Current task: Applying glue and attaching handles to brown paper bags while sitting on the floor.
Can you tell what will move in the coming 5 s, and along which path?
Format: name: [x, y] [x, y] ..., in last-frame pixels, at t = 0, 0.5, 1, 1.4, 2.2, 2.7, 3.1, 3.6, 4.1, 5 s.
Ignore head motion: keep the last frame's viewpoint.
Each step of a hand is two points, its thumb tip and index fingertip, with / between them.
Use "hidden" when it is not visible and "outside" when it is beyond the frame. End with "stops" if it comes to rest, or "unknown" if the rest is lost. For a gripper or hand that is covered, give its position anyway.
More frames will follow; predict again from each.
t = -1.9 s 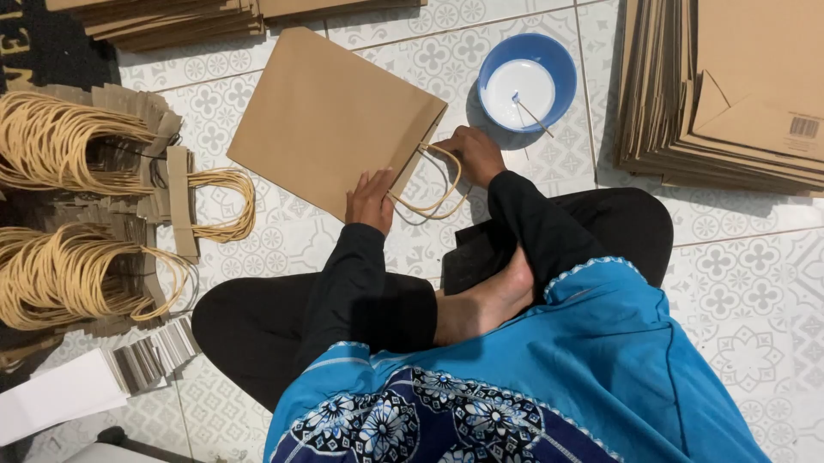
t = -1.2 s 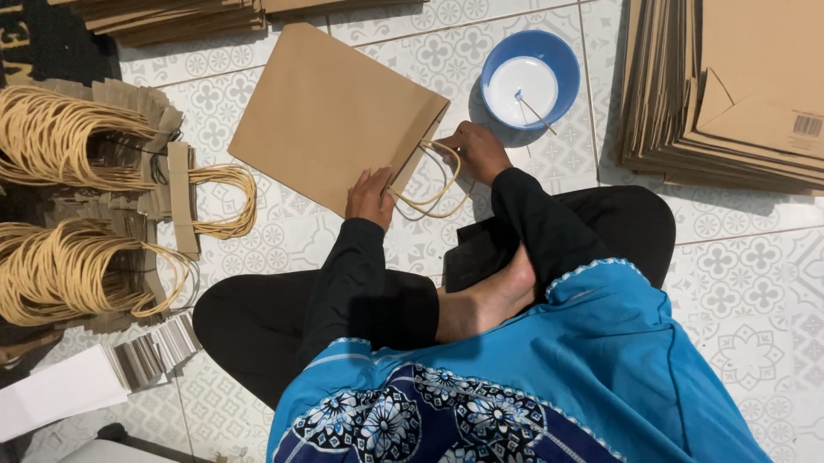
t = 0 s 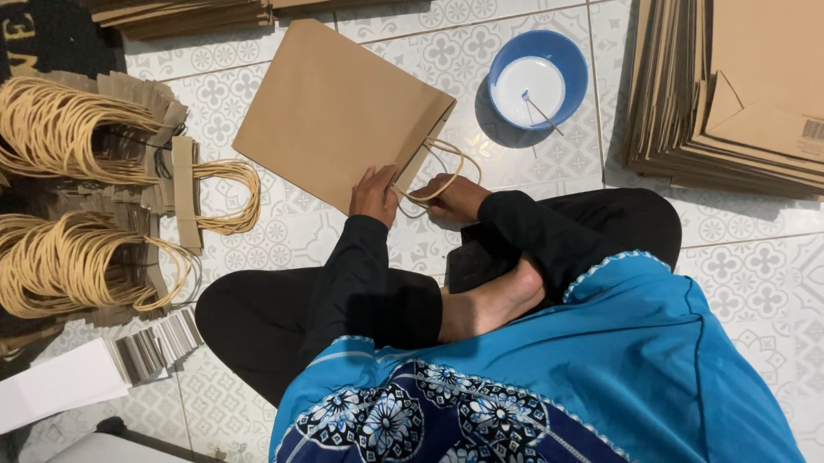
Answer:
brown paper bag with handles: [344, 118] [345, 116] [347, 116] [348, 117] [355, 118] [347, 120] [333, 91] [296, 27] [310, 81] [316, 82]
left hand: [391, 189]/[395, 167] [393, 189]/[397, 166] [393, 189]/[397, 165] [395, 190]/[399, 166] [403, 194]/[404, 168] [409, 198]/[405, 169] [438, 144]/[439, 114] [445, 151]/[436, 127] [425, 165]/[414, 129] [404, 168]/[388, 141]
right hand: [429, 214]/[411, 198] [430, 212]/[412, 198] [435, 212]/[416, 198] [438, 212]/[418, 199] [439, 225]/[424, 204] [476, 164]/[472, 146] [475, 160]/[467, 149] [428, 93]/[417, 57] [441, 100]/[427, 70] [403, 155]/[398, 123]

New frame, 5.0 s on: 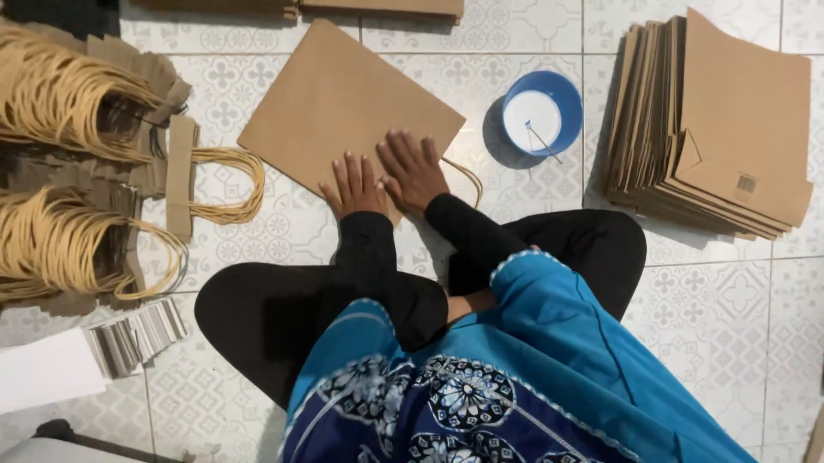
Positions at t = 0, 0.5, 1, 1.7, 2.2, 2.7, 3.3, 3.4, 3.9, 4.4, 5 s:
brown paper bag with handles: [350, 122] [331, 112] [322, 146] [341, 303] outside outside outside [306, 16] stops
brown paper bag with barcode: [744, 118] [744, 118] [744, 118] [744, 118] [744, 118] [744, 118] [744, 118] [744, 118] [694, 123] [764, 151] [419, 182]
left hand: [377, 190]/[361, 162] [375, 194]/[360, 163] [409, 202]/[403, 169] [312, 129]/[222, 96] outside [339, 21]/[328, 17] outside/[317, 19] [356, 5]/[330, 16] [630, 187]/[616, 148] [650, 192]/[656, 144] [263, 174]/[231, 133]
right hand: [383, 180]/[378, 147] [377, 190]/[368, 159] [415, 136]/[426, 100] [449, 115]/[445, 80] unknown

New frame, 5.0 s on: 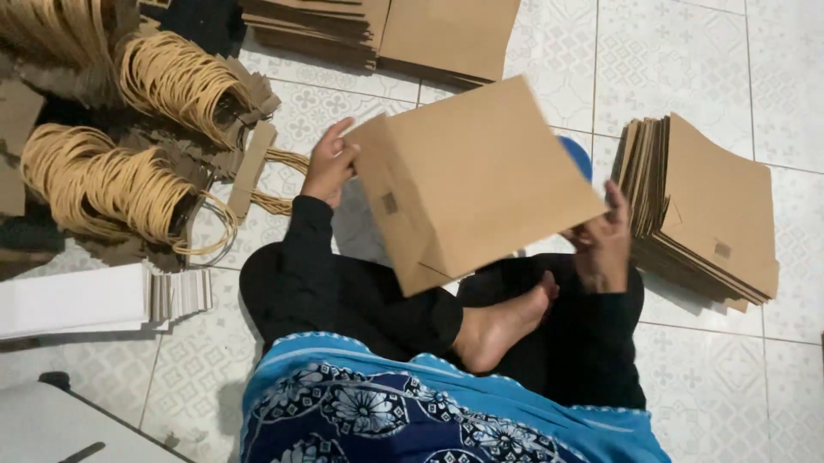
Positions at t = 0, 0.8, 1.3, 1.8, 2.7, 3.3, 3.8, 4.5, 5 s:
brown paper bag with barcode: [470, 180] [426, 177] stops
twine handle with paper strip: [258, 159] [258, 159] [264, 141] [271, 135] [276, 132] [389, 136] [285, 133] [286, 126] [416, 160]
left hand: [362, 147]/[351, 117] [313, 159]/[308, 152] [271, 160]/[253, 151] [273, 160]/[256, 150] [270, 160]/[257, 145] [362, 166]/[359, 135] [272, 158]/[260, 144] [267, 161]/[257, 141] [374, 174]/[383, 148]
right hand: [586, 210]/[610, 189] [483, 242]/[484, 225] [479, 241]/[481, 225] [479, 241]/[482, 226] [478, 242]/[482, 228] [485, 235]/[485, 220] [473, 236]/[472, 221] [471, 235]/[471, 221] [504, 226]/[506, 209]

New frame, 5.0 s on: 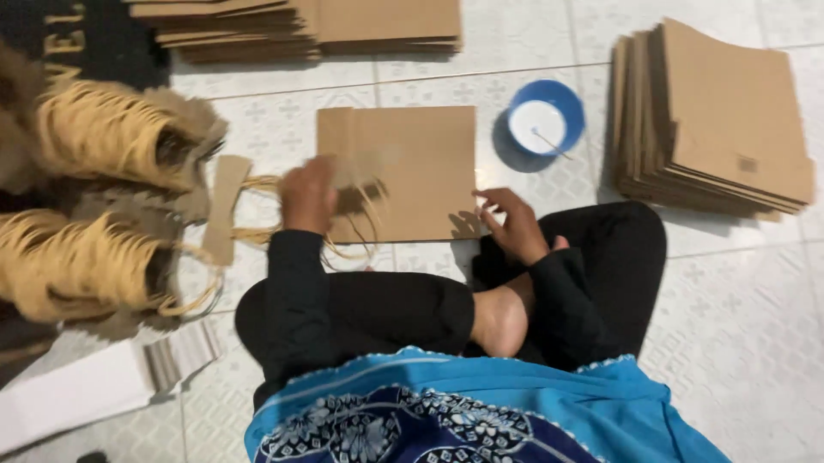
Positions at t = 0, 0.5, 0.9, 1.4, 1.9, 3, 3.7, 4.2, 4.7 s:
twine handle with paper strip: [354, 186] [435, 208] [428, 210] [388, 190] [420, 189] [409, 173] [418, 162] [417, 164] [424, 160]
twine handle with paper strip: [354, 212] [467, 200] stops
thin glue applicator stick: [552, 145] [553, 137] [536, 147] [533, 148] [550, 120] [419, 192] [406, 193] [415, 196] [421, 192]
left hand: [332, 189]/[332, 160] [399, 202]/[393, 183] [393, 200]/[388, 191] [386, 182]/[370, 174] [397, 183]/[396, 184] [388, 187]/[381, 176] [411, 194]/[404, 186] [410, 195]/[410, 181] [414, 186]/[414, 165]
right hand: [484, 209]/[481, 189] [564, 148]/[563, 142] [552, 155]/[549, 152] [551, 154]/[549, 153] [566, 140]/[565, 133] [439, 210]/[436, 199] [426, 212]/[423, 199] [428, 213]/[425, 202] [437, 211]/[434, 199]

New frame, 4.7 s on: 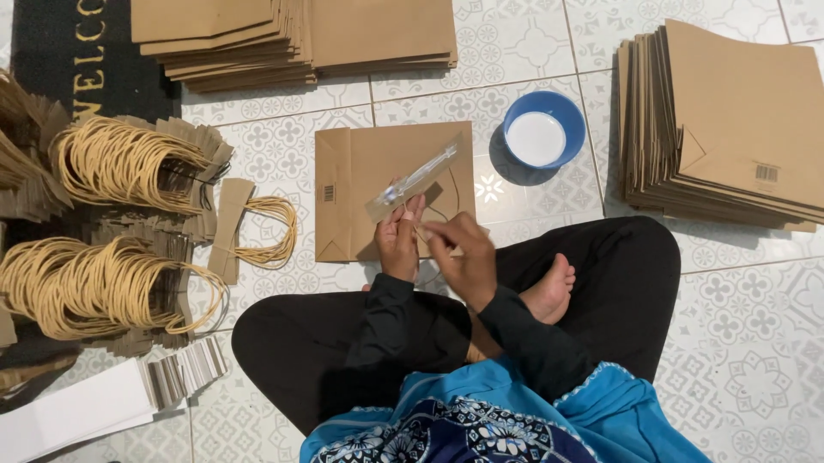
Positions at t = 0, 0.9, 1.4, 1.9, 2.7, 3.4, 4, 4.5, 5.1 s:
thin glue applicator stick: [412, 217] [431, 199] [432, 195] [490, 157] [432, 202] [469, 176] [448, 191] [452, 182] [439, 195]
left hand: [409, 210]/[407, 190] [405, 215]/[396, 198] [404, 218]/[389, 194] [402, 217]/[386, 191] [397, 215]/[386, 204] [397, 216]/[382, 194] [397, 217]/[382, 195] [400, 218]/[384, 193] [402, 216]/[389, 197]
right hand: [429, 235]/[424, 224] [453, 216]/[450, 208] [452, 214]/[449, 203] [505, 180]/[503, 168] [452, 222]/[450, 212] [486, 198]/[482, 187] [469, 208]/[466, 199] [466, 207]/[463, 195] [453, 214]/[451, 204]

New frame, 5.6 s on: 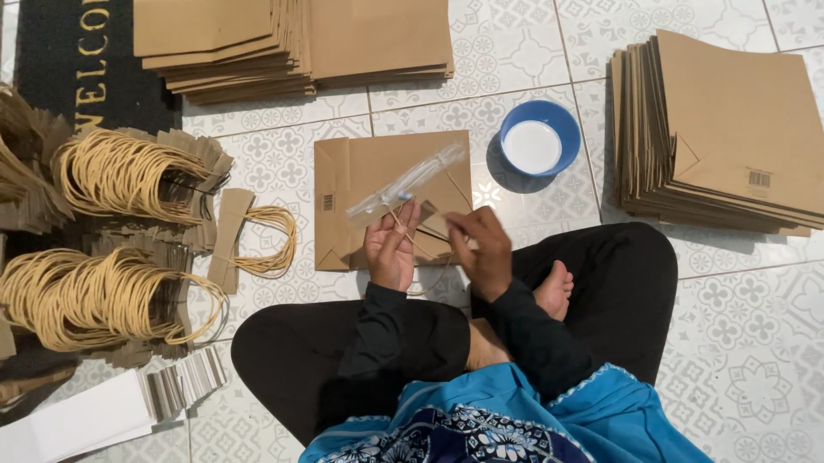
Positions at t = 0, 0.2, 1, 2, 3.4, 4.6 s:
twine handle with paper strip: [408, 190] [407, 193] [403, 194] [411, 189] [418, 193] [425, 191]
thin glue applicator stick: [427, 208] [453, 189] [451, 197] [403, 225] [414, 216] [424, 214]
left hand: [405, 226]/[391, 209] [405, 227]/[390, 203] [404, 226]/[389, 202] [412, 227]/[402, 211] [416, 221]/[407, 213] [421, 223]/[412, 213]
right hand: [450, 226]/[447, 216] [473, 208]/[470, 201] [466, 219]/[462, 212] [420, 244]/[413, 237] [438, 237]/[432, 227] [446, 227]/[440, 219]

